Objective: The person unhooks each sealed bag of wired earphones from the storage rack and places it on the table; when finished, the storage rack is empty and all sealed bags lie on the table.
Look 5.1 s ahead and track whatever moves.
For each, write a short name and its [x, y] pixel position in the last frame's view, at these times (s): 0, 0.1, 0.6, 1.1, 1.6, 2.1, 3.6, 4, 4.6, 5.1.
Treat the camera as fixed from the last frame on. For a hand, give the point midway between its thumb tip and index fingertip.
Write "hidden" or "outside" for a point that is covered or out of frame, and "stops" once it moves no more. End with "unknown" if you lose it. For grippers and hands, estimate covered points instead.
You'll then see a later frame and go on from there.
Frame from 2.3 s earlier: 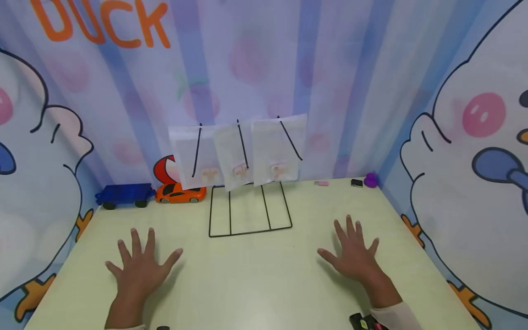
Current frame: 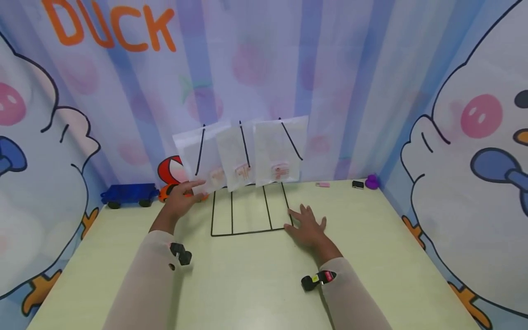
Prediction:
white sealed bag of earphones: [202, 158] [203, 158] [202, 158] [202, 159] [200, 166] [199, 172] [195, 206] [194, 213] [195, 219] [182, 224]
left hand: [211, 186] [212, 186] [215, 184] [216, 183] [210, 187] [207, 194] [200, 233] [198, 241] [195, 243] [185, 240]

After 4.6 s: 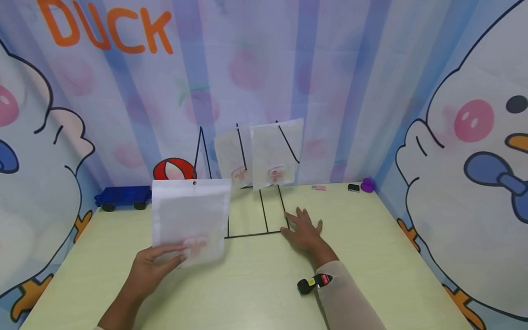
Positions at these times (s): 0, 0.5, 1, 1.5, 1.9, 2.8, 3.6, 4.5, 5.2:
white sealed bag of earphones: [191, 222] [178, 226] [174, 234] [172, 237] [172, 243] stops
left hand: [191, 246] [180, 243] [175, 244] [173, 245] [172, 245] [169, 247] [172, 247] [177, 234] [213, 201]

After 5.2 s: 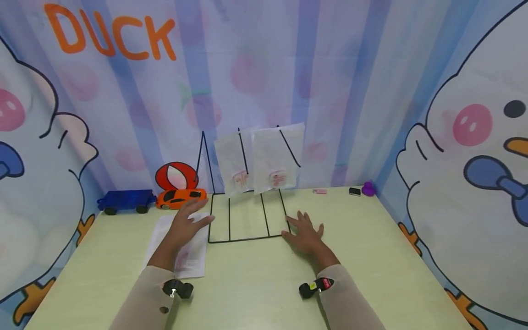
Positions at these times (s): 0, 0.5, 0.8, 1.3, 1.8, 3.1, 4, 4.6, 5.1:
white sealed bag of earphones: [237, 163] [237, 163] [237, 163] [237, 163] [238, 163] [236, 174] [236, 183] [238, 190] [238, 197]
left hand: [215, 204] [228, 196] [234, 193] [242, 190] [249, 189] [237, 195] [234, 206] [234, 213] [232, 220]

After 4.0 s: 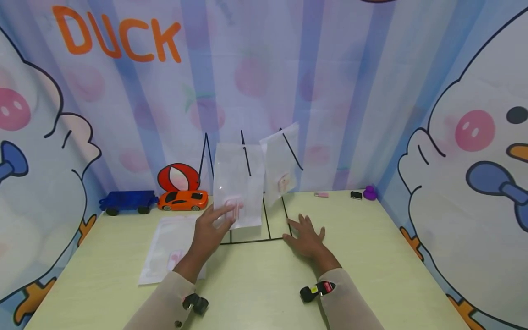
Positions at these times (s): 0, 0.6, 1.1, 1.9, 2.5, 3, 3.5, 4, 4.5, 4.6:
white sealed bag of earphones: [238, 185] [240, 192] [240, 198] [241, 209] [240, 214] [239, 220] [233, 223] [223, 227] [210, 228] [208, 228]
left hand: [236, 208] [235, 215] [234, 222] [233, 234] [231, 238] [224, 241] [221, 241] [211, 241] [200, 242] [199, 242]

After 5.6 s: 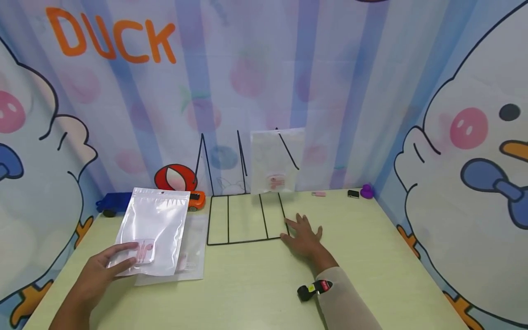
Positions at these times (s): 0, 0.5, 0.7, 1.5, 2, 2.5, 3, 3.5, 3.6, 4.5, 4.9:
white sealed bag of earphones: [152, 231] [133, 238] [129, 238] [119, 244] [114, 247] [114, 249] [113, 253] stops
left hand: [150, 242] [131, 246] [126, 247] unknown

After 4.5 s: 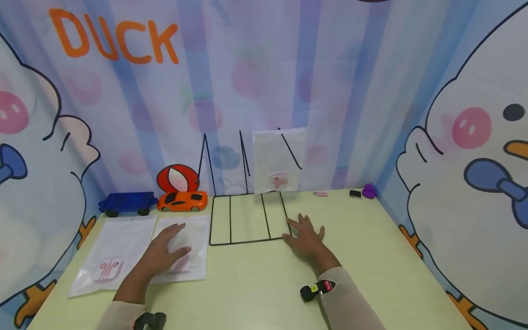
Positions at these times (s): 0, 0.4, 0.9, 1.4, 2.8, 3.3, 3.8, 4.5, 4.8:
left hand: [194, 232] [217, 228] [229, 224] [234, 225] stops

